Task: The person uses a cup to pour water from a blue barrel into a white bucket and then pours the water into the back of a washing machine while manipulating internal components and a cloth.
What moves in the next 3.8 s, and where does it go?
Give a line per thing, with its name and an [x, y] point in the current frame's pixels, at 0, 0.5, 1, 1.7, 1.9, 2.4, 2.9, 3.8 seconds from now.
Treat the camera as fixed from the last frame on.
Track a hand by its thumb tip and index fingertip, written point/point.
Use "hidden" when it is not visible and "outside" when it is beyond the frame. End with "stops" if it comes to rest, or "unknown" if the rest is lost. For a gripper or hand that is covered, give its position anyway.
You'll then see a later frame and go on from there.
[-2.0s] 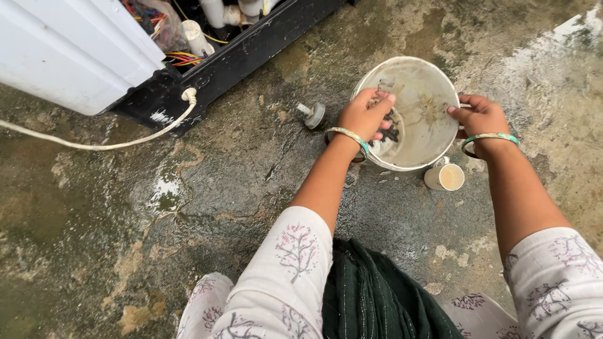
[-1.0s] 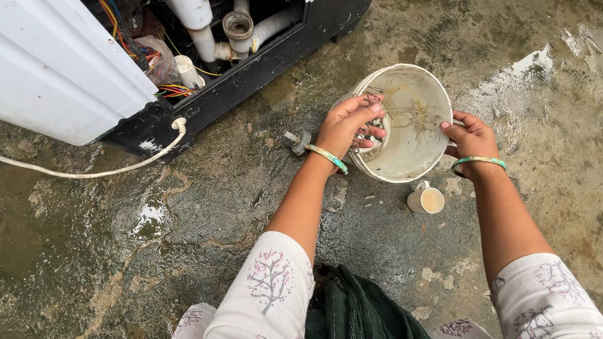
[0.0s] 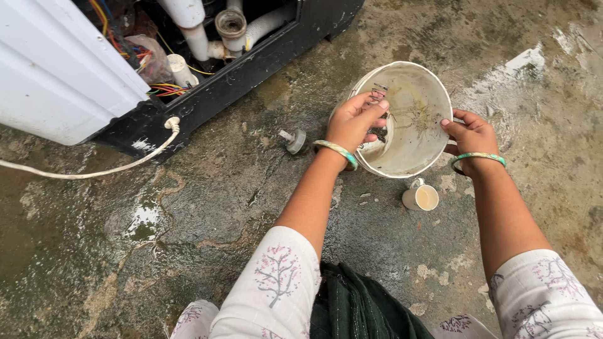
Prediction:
white plastic paint bucket: [398, 120] [421, 105] [453, 95] stops
small white mug: [422, 197] [422, 197] [422, 197] [416, 147] [397, 136] [403, 133] [396, 133] [389, 156]
metal coil spring: [378, 93] [398, 112] [384, 120] [362, 125] [355, 124] hidden hidden [341, 111]
left hand: [382, 106]/[383, 99] [406, 124]/[403, 117] [389, 130]/[390, 126] [370, 134]/[368, 124] [367, 125]/[362, 125] [372, 104]/[374, 115] [378, 121]/[375, 105] [354, 114]/[348, 105]
right hand: [444, 123]/[445, 112] [457, 131]/[461, 123] [468, 143]/[471, 144] [407, 166]/[420, 135] [395, 157]/[395, 121] [399, 154]/[398, 112] [395, 149]/[395, 113] [389, 166]/[386, 137]

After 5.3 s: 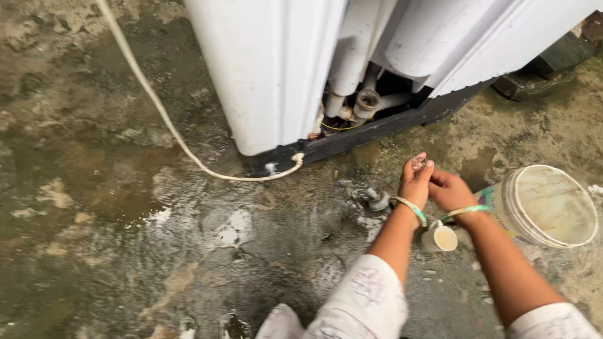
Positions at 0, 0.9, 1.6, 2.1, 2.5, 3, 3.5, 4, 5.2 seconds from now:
metal coil spring: [419, 164] [360, 141] [370, 131] [376, 124] [371, 123] [373, 119] [359, 108] [360, 111] [363, 111]
left hand: [429, 161]/[425, 154] [375, 145]/[370, 134] [358, 137]/[352, 132] [373, 132]/[365, 126] [371, 131]/[363, 128] [371, 128]/[364, 123] [366, 116]/[356, 115] [370, 113]/[355, 107] [370, 122]/[353, 99]
right hand: [422, 186]/[418, 177] [373, 166]/[361, 154] [384, 141]/[379, 131] [380, 133]/[376, 112] [376, 130]/[374, 110] [385, 124]/[380, 106] [390, 122]/[384, 102] [396, 119]/[381, 105] [378, 117]/[379, 123]

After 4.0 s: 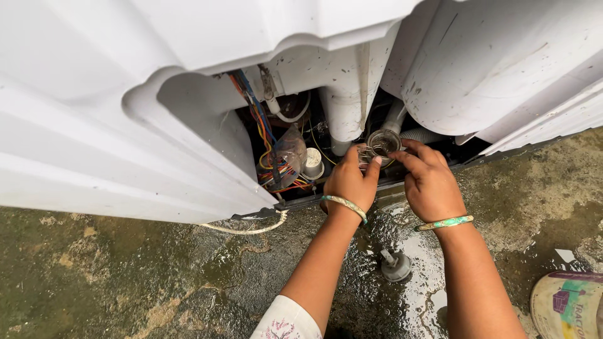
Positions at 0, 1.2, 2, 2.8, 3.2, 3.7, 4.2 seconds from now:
metal coil spring: [367, 155] [373, 155] [373, 154] [375, 155] [421, 179] hidden hidden
left hand: [379, 161]/[363, 147] [378, 173]/[363, 136] [374, 176]/[364, 137] [373, 172]/[365, 138] [420, 195]/[422, 168] outside/[584, 313] outside
right hand: [413, 176]/[394, 154] [393, 165]/[393, 171] [393, 169]/[385, 140] [422, 156]/[409, 151] [490, 221]/[469, 185] outside outside

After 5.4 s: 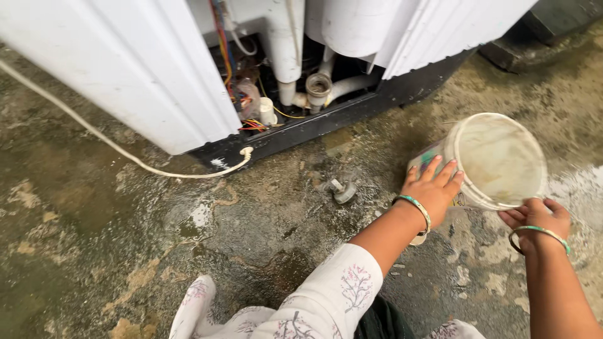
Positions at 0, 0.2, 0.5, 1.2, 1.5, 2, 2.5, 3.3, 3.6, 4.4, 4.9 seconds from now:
white plastic paint bucket: [485, 163] [446, 165] [445, 164] [396, 170] [396, 170] [396, 170] [396, 170] [396, 170] [396, 170] [444, 166] [445, 165]
metal coil spring: hidden hidden hidden [316, 105] [328, 100] [322, 100] [320, 98] [317, 99] [311, 98] hidden hidden
left hand: [438, 201]/[459, 173] [421, 203]/[439, 175] [405, 187]/[413, 160] [322, 116]/[305, 86] [330, 114]/[313, 84] [327, 113]/[310, 83] [325, 113]/[310, 83] [321, 114]/[308, 83] [315, 111]/[307, 88] [391, 156]/[405, 136] [404, 211]/[422, 181]
right hand: [527, 203]/[546, 200] [496, 192]/[517, 184] [493, 181]/[509, 174] [349, 108]/[340, 76] [343, 104]/[322, 82] [344, 102]/[317, 84] [346, 106]/[326, 87] [337, 111]/[327, 92] [333, 114]/[326, 102] [440, 171]/[427, 146] [458, 234]/[446, 202]

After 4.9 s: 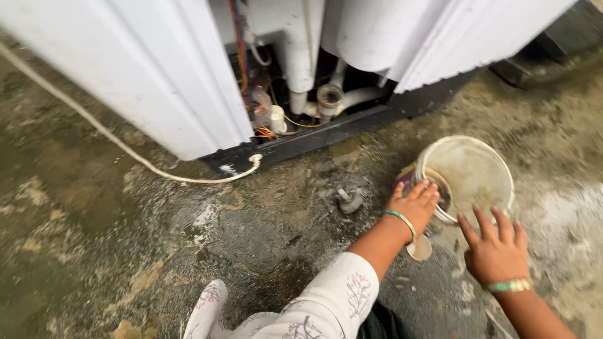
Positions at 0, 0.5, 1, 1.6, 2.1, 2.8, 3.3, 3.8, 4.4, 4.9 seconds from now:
left hand: [419, 225]/[437, 195] [370, 173]/[371, 163] [346, 196]/[342, 195] [331, 180]/[331, 172] [327, 126]/[329, 107] [328, 115]/[324, 93] [328, 118]/[319, 89] [336, 104]/[316, 81] [334, 100]/[313, 80] [334, 96]/[310, 75]
right hand: [474, 250]/[462, 217] [405, 166]/[397, 142] [351, 194]/[344, 175] [332, 203]/[337, 189] [348, 123]/[343, 112] [334, 111]/[338, 99] [348, 107]/[341, 97] [349, 99]/[341, 89] [346, 95]/[340, 84] [342, 92]/[332, 80]

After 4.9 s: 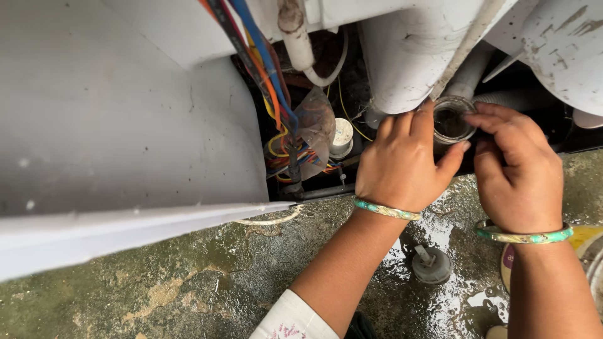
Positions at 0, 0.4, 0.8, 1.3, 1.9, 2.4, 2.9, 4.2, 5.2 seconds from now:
left hand: [465, 146]/[425, 96] [457, 147]/[424, 97] [458, 145]/[420, 97] [461, 148]/[419, 103] [459, 143]/[419, 112] [452, 149]/[423, 108] [446, 145]/[428, 108] [460, 168]/[422, 100] [464, 178]/[420, 92]
right hand: [486, 146]/[473, 119] [477, 148]/[447, 116] [490, 145]/[461, 119] [490, 136]/[460, 118] [485, 151]/[476, 114] [458, 141]/[477, 107] [448, 133]/[456, 99] [500, 166]/[478, 125] [469, 170]/[466, 134]

